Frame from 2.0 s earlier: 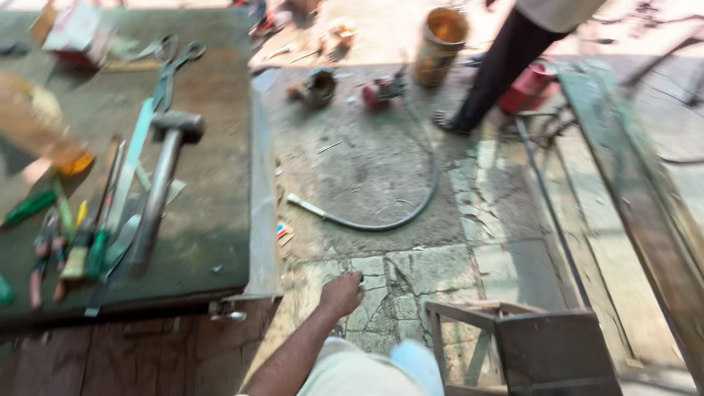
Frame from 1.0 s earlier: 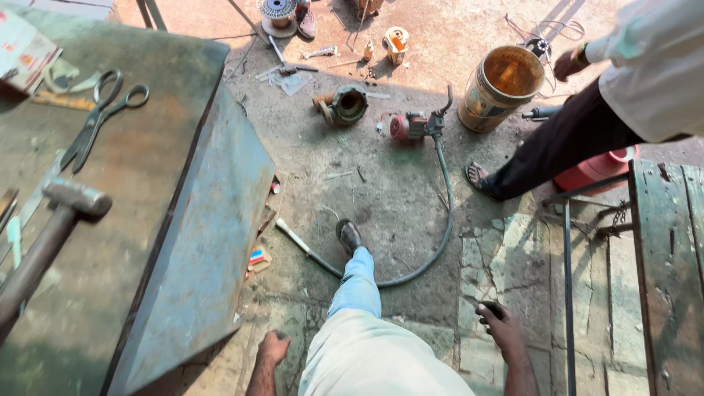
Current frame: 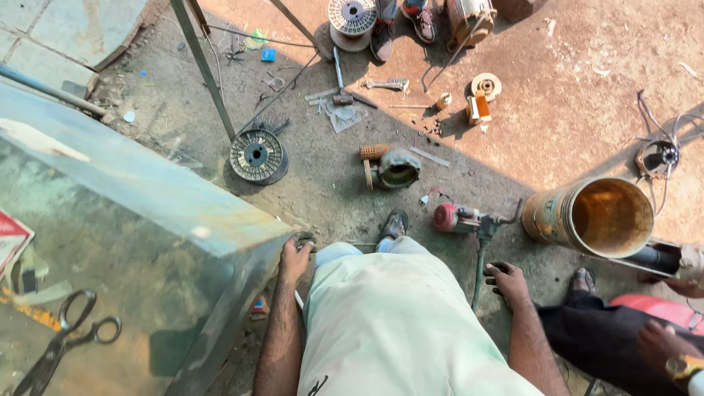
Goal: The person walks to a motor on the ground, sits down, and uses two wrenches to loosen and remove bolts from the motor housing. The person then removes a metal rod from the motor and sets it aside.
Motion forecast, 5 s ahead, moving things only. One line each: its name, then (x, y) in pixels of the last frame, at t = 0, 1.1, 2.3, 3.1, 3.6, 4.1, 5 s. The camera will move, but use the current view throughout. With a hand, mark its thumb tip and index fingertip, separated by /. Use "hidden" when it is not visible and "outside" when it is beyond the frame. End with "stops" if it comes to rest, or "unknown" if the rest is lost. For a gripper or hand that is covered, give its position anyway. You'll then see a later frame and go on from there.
left hand: (314, 236)/(311, 229) (224, 13)/(223, 8) (227, 16)/(225, 13) outside outside outside outside
right hand: (481, 259)/(481, 260) (394, 150)/(395, 159) (421, 65)/(422, 75) outside/(373, 10) outside outside outside

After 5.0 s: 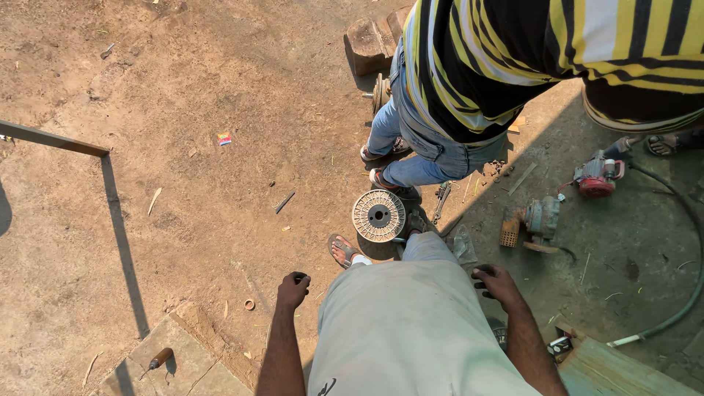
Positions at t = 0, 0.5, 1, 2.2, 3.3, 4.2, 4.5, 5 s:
offset ring wrench: (441, 204) (441, 204) (441, 204) (441, 204) (437, 126) (399, 132) (399, 122) (395, 116)
open-end wrench: (439, 202) (439, 202) (439, 202) (439, 202) (440, 118) (428, 111) (426, 132) (427, 116)
left hand: (314, 271)/(310, 272) (318, 280)/(313, 282) (321, 272)/(316, 271) (389, 121)/(384, 116) (424, 147)/(419, 119) (395, 129)/(405, 121) (391, 120)/(400, 113) (383, 114)/(388, 116)
right hand: (467, 265)/(467, 264) (481, 270)/(481, 269) (482, 272)/(483, 270) (464, 220)/(469, 222) (437, 120)/(448, 124) (423, 105)/(434, 109) (415, 124)/(417, 125) (417, 108)/(416, 116)

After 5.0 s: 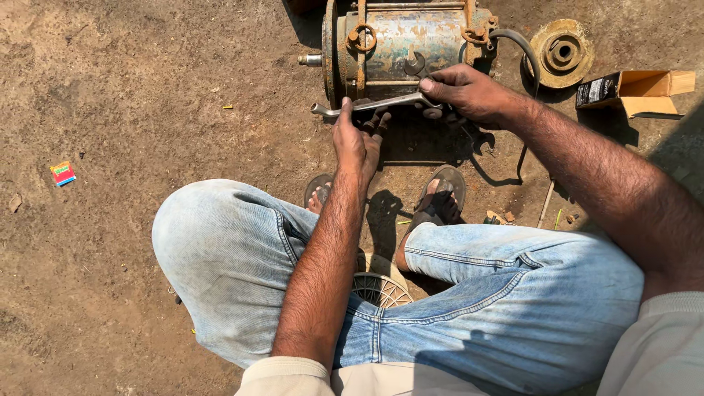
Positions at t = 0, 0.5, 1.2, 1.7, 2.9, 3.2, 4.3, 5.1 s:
offset ring wrench: (372, 106) (398, 119) (347, 122) (341, 122) (345, 132) stops
open-end wrench: (445, 99) (455, 93) (463, 82) (443, 159) (477, 145) stops
left hand: (346, 102)/(359, 104) (398, 120)/(392, 102) (347, 115)/(343, 103) (341, 127)/(338, 89) (345, 138)/(339, 105) stops
right hand: (422, 85)/(421, 101) (422, 79)/(436, 90) (440, 79)/(452, 82) (433, 169)/(437, 158) (466, 121)/(480, 126) (466, 117)/(481, 126) (470, 110)/(477, 115) (469, 115)/(479, 120)

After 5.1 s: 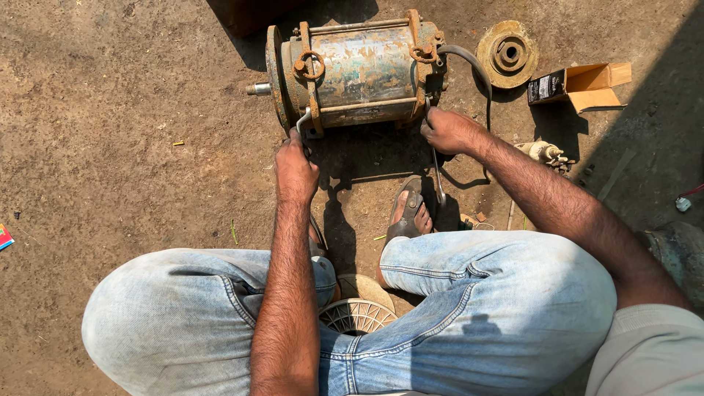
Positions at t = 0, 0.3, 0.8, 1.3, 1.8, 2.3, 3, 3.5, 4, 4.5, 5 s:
open-end wrench: (435, 152) (467, 148) (432, 151) (448, 162) (453, 141) (436, 154) (444, 160) (475, 120) (430, 154) (442, 154) (465, 143)
right hand: (421, 126)/(432, 129) (441, 126)/(449, 133) (418, 132)/(429, 127) (432, 135)/(438, 136) (432, 121)/(434, 131) (428, 136)/(437, 141) (431, 143)/(442, 143) (448, 111)/(447, 127) (425, 138)/(429, 138) (436, 148)/(440, 151) (448, 122)/(455, 123)

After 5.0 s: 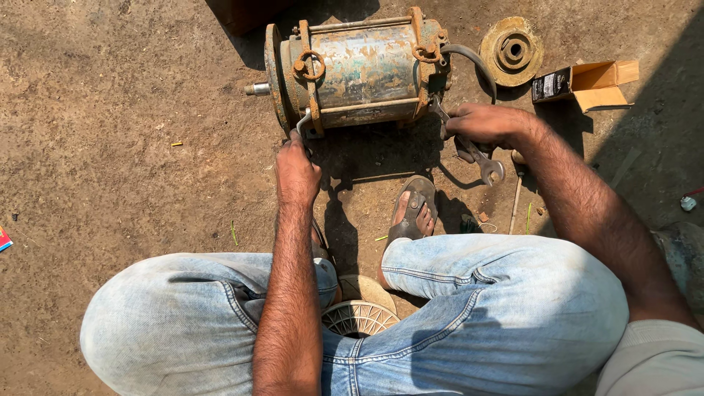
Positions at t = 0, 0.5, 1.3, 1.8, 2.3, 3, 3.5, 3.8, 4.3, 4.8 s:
open-end wrench: (468, 143) (431, 153) (436, 158) (483, 137) (433, 156) (436, 163) (430, 156) (484, 114) (435, 154) (472, 153)
right hand: (450, 122)/(457, 123) (423, 146)/(432, 142) (427, 145)/(436, 139) (454, 123)/(458, 132) (424, 144)/(435, 135) (428, 148)/(438, 132) (423, 140)/(430, 134) (452, 110)/(448, 117) (427, 146)/(431, 142) (446, 138)/(456, 148)

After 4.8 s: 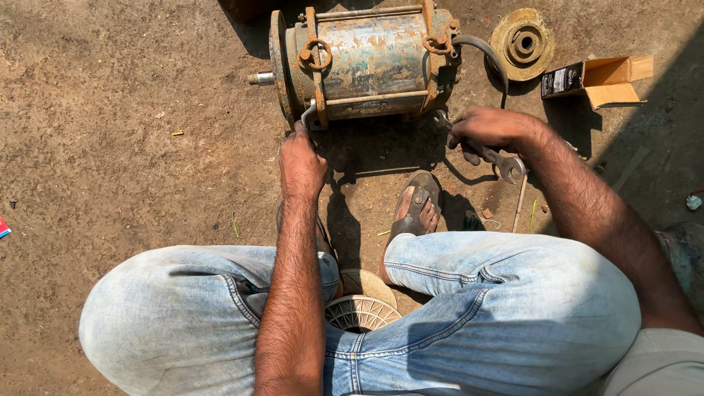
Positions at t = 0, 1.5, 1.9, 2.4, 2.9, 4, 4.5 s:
open-end wrench: (480, 146) (480, 121) (447, 153) (490, 112) (443, 148) (504, 111) (444, 148)
right hand: (453, 130)/(463, 141) (452, 103)/(453, 122) (440, 136)/(450, 137) (455, 97)/(450, 113) (436, 129)/(443, 126) (462, 101)/(457, 114) (437, 125)/(440, 122)

